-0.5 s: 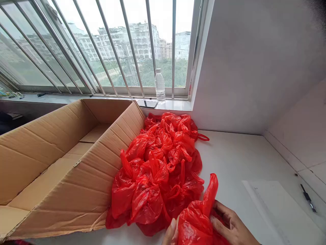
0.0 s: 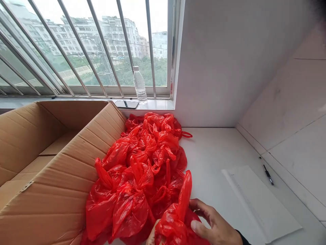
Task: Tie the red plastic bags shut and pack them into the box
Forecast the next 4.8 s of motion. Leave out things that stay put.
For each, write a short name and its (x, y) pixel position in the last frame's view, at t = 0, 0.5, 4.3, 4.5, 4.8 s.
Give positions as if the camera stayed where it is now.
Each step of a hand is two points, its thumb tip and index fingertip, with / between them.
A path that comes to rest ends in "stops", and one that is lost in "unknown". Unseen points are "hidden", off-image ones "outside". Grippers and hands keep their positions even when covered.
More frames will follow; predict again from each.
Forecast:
knotted red plastic bag: (177, 228) (179, 220) (162, 186) stops
right hand: (192, 223)/(183, 207) (199, 203)/(190, 191) (205, 201)/(200, 206) (192, 179)/(187, 177) (166, 170)/(166, 165)

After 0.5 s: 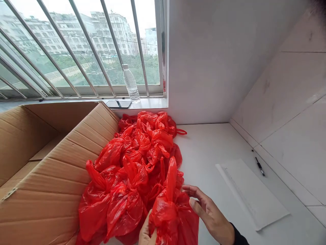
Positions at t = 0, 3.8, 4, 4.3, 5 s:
knotted red plastic bag: (173, 216) (157, 184) (157, 184) (156, 185) (200, 220)
right hand: (191, 199)/(183, 188) (198, 196)/(194, 201) (184, 176)/(180, 175) (158, 169)/(159, 164) (212, 194)/(201, 188)

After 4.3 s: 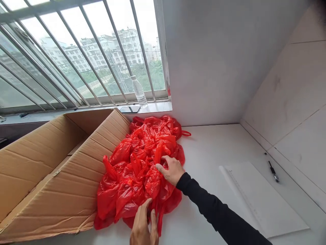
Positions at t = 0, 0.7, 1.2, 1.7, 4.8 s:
knotted red plastic bag: (158, 180) (195, 214) (190, 205) (184, 204) (164, 173)
left hand: (153, 209)/(150, 198) (191, 226)/(184, 203) (187, 213)/(181, 195) (175, 204)/(174, 193) (155, 130)/(154, 125)
right hand: (158, 165)/(160, 161) (198, 187)/(191, 183) (205, 199)/(200, 199) (200, 208)/(196, 207) unknown

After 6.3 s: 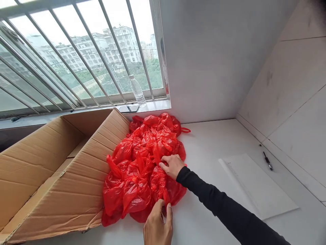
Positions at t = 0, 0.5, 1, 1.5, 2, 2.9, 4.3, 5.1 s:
knotted red plastic bag: (166, 182) (169, 182) (175, 182) (171, 187) (177, 191) (178, 185) (174, 187) (178, 189)
left hand: (168, 204)/(168, 213) (151, 194)/(152, 197) (147, 184)/(146, 178) (168, 189)/(161, 176) (168, 188)/(169, 180) (179, 196)/(176, 184) (175, 195)/(169, 182) (182, 200)/(175, 186)
right hand: (160, 163)/(162, 164) (176, 160)/(175, 164) (176, 169)/(177, 165) (187, 182)/(185, 172) (189, 185)/(185, 184) (189, 194)/(189, 186) (190, 197)/(186, 190) (192, 192)/(190, 182)

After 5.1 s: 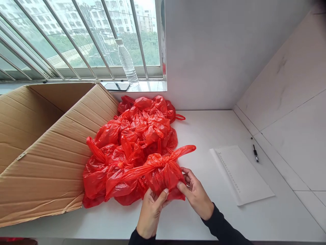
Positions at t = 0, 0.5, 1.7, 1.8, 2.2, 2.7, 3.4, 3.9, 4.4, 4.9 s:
knotted red plastic bag: (165, 177) (163, 178) (160, 178) (158, 179) (160, 191) (167, 194) (170, 190) (169, 196) (172, 188) (156, 171)
left hand: (167, 189)/(162, 174) (161, 186)/(160, 177) (153, 185)/(148, 170) (148, 182)/(146, 171) (152, 196)/(154, 185) (157, 199)/(154, 204) (154, 184)/(155, 171) (162, 186)/(160, 174) (164, 188)/(154, 169) (150, 174)/(143, 162)
right hand: (179, 181)/(178, 171) (176, 180)/(174, 173) (178, 185)/(178, 189) (180, 186)/(177, 189) (173, 195)/(172, 187) (175, 191)/(178, 189) (186, 178)/(178, 172) (178, 189)/(172, 180) (185, 178)/(179, 170) (168, 176)/(167, 166)

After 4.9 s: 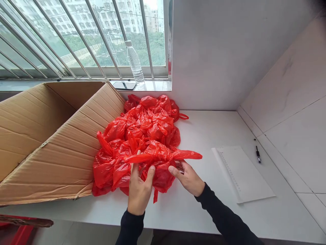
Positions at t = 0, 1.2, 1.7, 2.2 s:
knotted red plastic bag: (159, 165) (152, 162) (114, 94) (133, 104)
left hand: (154, 167)/(148, 156) (148, 156)/(140, 150) (110, 87)/(108, 81) (124, 97)/(120, 92)
right hand: (171, 170)/(169, 161) (161, 192)/(156, 183) unknown

